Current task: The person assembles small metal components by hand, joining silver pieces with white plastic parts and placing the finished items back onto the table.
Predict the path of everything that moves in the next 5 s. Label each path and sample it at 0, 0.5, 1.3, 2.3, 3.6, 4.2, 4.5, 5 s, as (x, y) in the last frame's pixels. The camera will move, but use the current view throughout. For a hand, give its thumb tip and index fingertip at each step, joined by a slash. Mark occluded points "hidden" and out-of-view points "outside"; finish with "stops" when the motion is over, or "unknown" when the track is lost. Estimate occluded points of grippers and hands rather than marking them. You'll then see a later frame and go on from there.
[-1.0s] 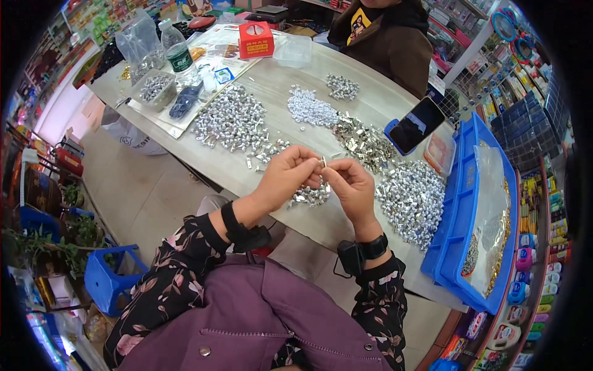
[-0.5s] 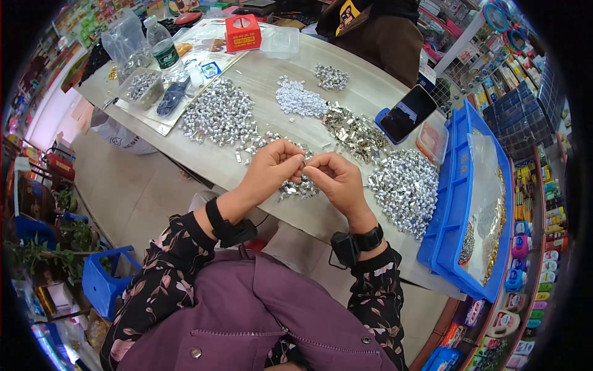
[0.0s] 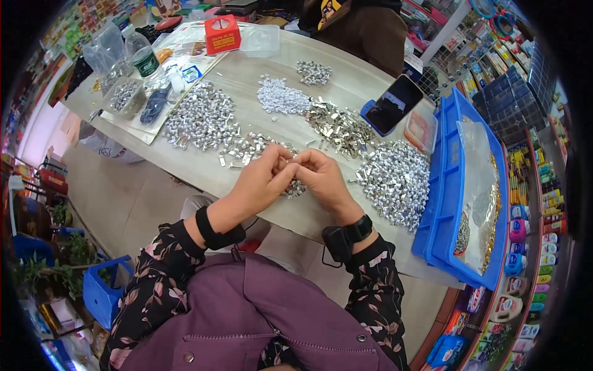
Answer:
small silver metal clip: hidden (313, 142) (309, 152) (297, 158) (289, 163) (302, 151) (369, 154) hidden
small white plastic part: hidden hidden (283, 139) (292, 152) (288, 158) (303, 149) (367, 154) hidden
left hand: (290, 166)/(289, 162) (278, 125)/(273, 121) (284, 140)/(284, 136) (284, 148)/(288, 149) (284, 155)/(285, 157) (297, 144)/(299, 147) (286, 124)/(283, 119) (275, 116)/(273, 111)
right hand: (294, 168)/(291, 161) (319, 149)/(320, 141) (316, 149)/(314, 145) (303, 166)/(301, 162) (297, 166)/(296, 165) (311, 156)/(313, 155) (369, 155)/(373, 151) (323, 152)/(326, 150)

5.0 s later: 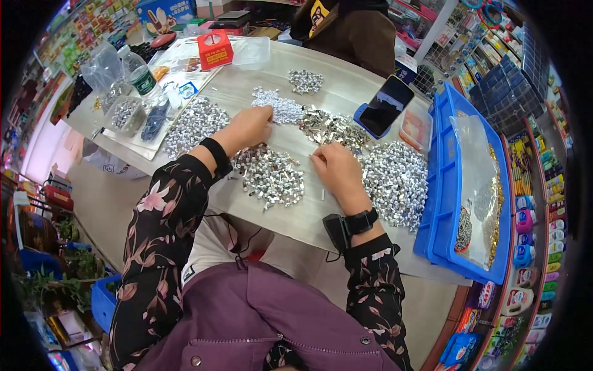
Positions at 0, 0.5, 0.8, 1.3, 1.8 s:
small silver metal clip: (311, 155) (314, 150) (309, 153) (292, 165) (290, 165)
left hand: (269, 126)/(267, 121) (265, 119)/(263, 118) (263, 123)/(264, 117) (280, 151)/(286, 154) (281, 158)/(288, 159)
right hand: (317, 158)/(320, 156) (317, 155)/(322, 156) (312, 157)/(313, 154) (302, 169)/(299, 165) (299, 170)/(296, 165)

